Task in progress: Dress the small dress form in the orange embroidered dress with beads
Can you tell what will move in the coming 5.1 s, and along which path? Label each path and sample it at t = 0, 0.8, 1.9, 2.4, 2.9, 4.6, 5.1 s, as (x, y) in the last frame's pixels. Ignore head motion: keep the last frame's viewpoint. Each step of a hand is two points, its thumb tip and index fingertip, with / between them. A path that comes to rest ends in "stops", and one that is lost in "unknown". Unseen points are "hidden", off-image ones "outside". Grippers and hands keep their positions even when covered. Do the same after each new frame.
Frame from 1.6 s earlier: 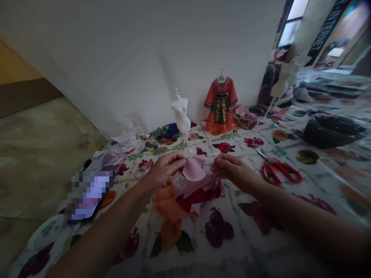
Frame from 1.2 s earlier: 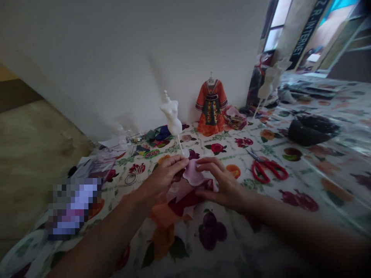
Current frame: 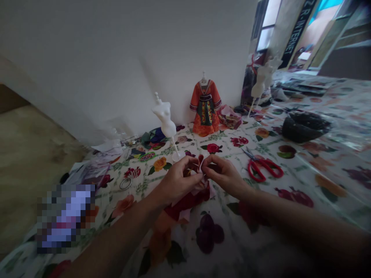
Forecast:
small red fabric piece with pink backing: (199, 167) (199, 171) (183, 169) (135, 173) (149, 170) hidden hidden
large red fabric with white motifs: (187, 202) (187, 202) (187, 202) (187, 202) (180, 196) (187, 189) (188, 188)
left hand: (206, 174)/(203, 166) (193, 163)/(191, 169) (181, 166)/(179, 165) (140, 164)/(133, 168) (146, 171)/(148, 170) (171, 151)/(171, 155) unknown
right hand: (202, 169)/(205, 171) (204, 163)/(206, 171) (207, 156)/(207, 158) (198, 185)/(193, 179) (201, 181)/(195, 182) (202, 184)/(191, 162) (210, 155)/(207, 162)

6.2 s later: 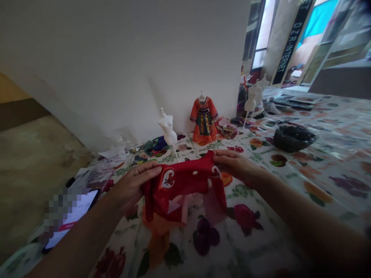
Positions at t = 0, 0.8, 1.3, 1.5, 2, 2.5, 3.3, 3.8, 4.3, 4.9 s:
large red fabric with white motifs: (185, 184) (180, 198) (225, 180) (242, 173) (245, 168) (234, 171) stops
orange fabric piece: (159, 222) (159, 222) (159, 222) (159, 222) (159, 222) (155, 210) (143, 220) (143, 227) (140, 230) (101, 256)
left hand: (164, 170)/(161, 166) (184, 169)/(180, 172) (182, 181)/(184, 184) (169, 191)/(170, 196) (163, 197)/(166, 200) (161, 206)/(162, 198) (156, 204)/(157, 193) (158, 213)/(163, 206) (144, 203)/(148, 197) (134, 196)/(148, 198)
right hand: (210, 160)/(211, 161) (205, 210)/(188, 166) unknown

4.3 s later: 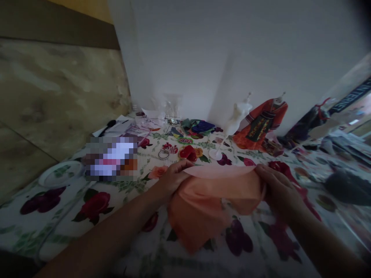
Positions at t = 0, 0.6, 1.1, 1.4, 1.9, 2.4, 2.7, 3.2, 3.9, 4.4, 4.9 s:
orange fabric piece: (210, 201) (190, 209) (219, 177) (214, 174) (212, 188) (210, 191) (212, 194) (202, 193) (212, 194) (251, 228) (235, 213)
left hand: (196, 174)/(196, 170) (194, 164)/(199, 172) (192, 169)/(192, 164) (186, 155)/(187, 155) (192, 166)/(191, 159) (192, 172)/(190, 164) (189, 171)/(189, 163) (192, 176)/(190, 175) (195, 176)/(186, 180) (211, 193)/(211, 164) (222, 203)/(216, 205)
right hand: (255, 169)/(247, 174) (199, 186)/(204, 179) unknown

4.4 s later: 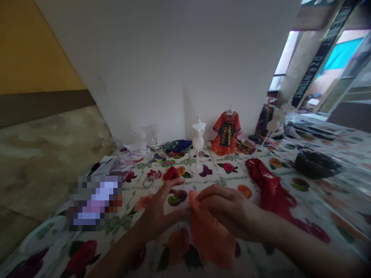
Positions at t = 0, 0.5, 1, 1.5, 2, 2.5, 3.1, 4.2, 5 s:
orange fabric piece: (210, 232) (206, 222) (195, 232) (198, 218) (190, 210) (199, 214) (213, 221) (212, 211) (205, 204)
left hand: (186, 209)/(184, 182) (194, 216)/(189, 220) (181, 234)/(185, 217) (194, 223)/(191, 223) (180, 199)/(164, 204) (189, 203)/(191, 196) (207, 214)/(204, 205) (195, 187)/(195, 196) (197, 177)/(193, 187)
right hand: (211, 210)/(201, 212) (203, 233)/(197, 202) (205, 222)/(200, 223) (208, 212)/(205, 215) (212, 216)/(215, 213) (214, 195)/(217, 201) (218, 196)/(220, 201) (222, 193)/(219, 192) (224, 183)/(224, 187)

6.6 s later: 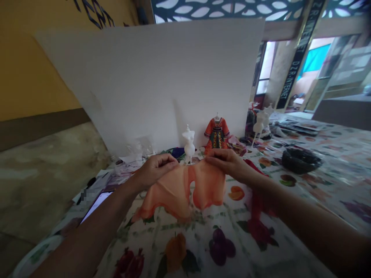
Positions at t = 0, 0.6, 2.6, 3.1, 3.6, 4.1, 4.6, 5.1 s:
orange fabric piece: (187, 188) (190, 167) (188, 161) (189, 162) (189, 167) (187, 172) (198, 189) (208, 192)
small white dress form: (189, 144) (189, 144) (187, 141) (188, 142) (188, 147) (186, 152) (209, 175) (218, 224)
left hand: (180, 163)/(178, 168) (181, 147)/(178, 152) (188, 142)/(189, 141) (190, 143)/(188, 141) (189, 149)/(187, 147) (187, 155)/(185, 152) (201, 167)/(203, 168) (211, 207)/(215, 212)
right hand: (205, 158)/(209, 166) (199, 145)/(203, 148) (187, 141)/(184, 141) (186, 141)/(182, 145) (191, 142)/(187, 147) (205, 169)/(206, 169) (206, 184)/(204, 167) (213, 183)/(207, 180)

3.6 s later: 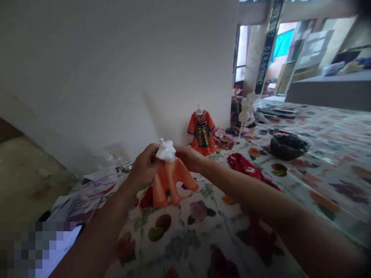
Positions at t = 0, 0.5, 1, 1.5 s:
orange fabric piece: (171, 181) (169, 190) (186, 212) (198, 209)
small white dress form: (167, 154) (165, 163) (197, 188) (216, 252)
left hand: (168, 158)/(166, 156) (165, 166)/(163, 164) (185, 181)/(188, 182) (204, 233)/(210, 237)
right hand: (169, 148)/(166, 154) (192, 180)/(193, 179) (195, 201)/(189, 178) (204, 195)/(197, 190)

